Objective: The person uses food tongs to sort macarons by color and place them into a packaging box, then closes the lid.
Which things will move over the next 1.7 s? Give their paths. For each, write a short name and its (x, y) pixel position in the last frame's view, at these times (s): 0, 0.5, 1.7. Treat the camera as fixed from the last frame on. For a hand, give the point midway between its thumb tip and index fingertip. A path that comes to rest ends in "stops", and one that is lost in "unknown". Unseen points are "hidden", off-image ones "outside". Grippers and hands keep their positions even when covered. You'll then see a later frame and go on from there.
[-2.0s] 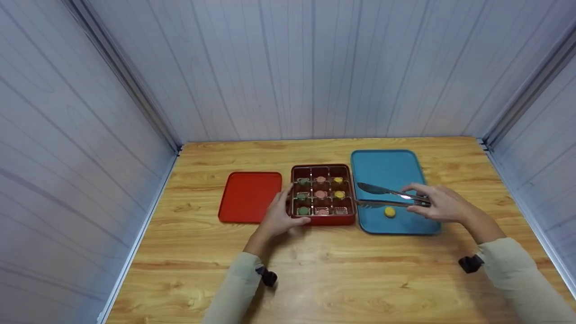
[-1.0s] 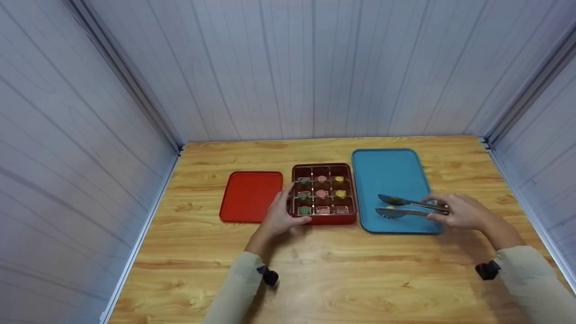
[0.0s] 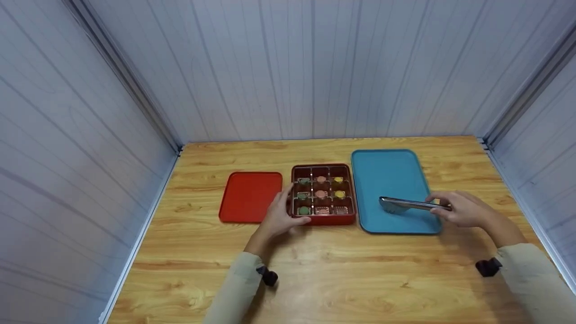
metal food tongs: (415, 204) (410, 195) (375, 194)
yellow macaron: (392, 207) (386, 198) (348, 197)
right hand: (423, 207) (419, 198) (384, 196)

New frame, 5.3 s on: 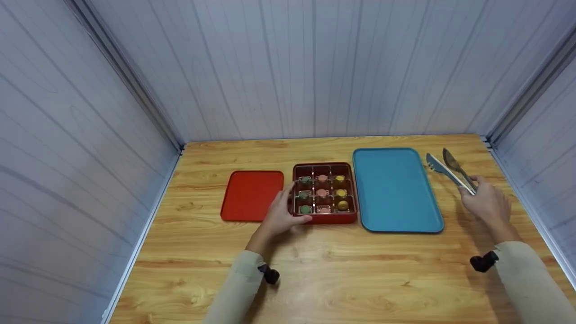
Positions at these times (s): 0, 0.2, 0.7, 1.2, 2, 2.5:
left hand: (301, 197) (301, 197) (301, 197) (300, 197) (300, 195) (290, 181)
right hand: (462, 180) (461, 181) (461, 185) (457, 190) (460, 180) (424, 165)

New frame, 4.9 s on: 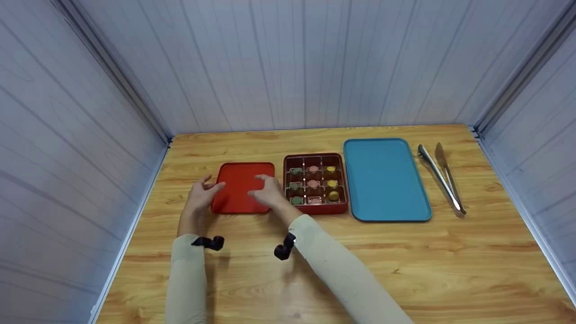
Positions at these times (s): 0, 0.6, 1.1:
right hand: (249, 183) (247, 181) (251, 170)

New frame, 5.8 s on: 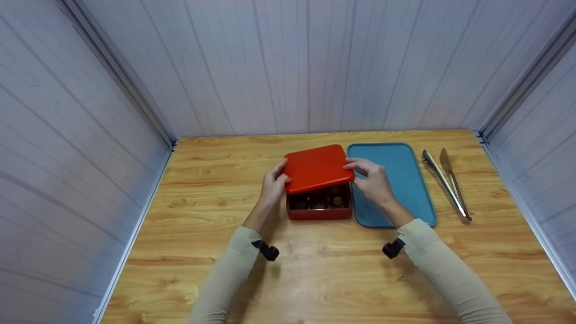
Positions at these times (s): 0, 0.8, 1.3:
red square box lid: (318, 168) (319, 184) (318, 183)
left hand: (285, 165) (287, 178) (284, 173)
right hand: (342, 170) (341, 199) (339, 189)

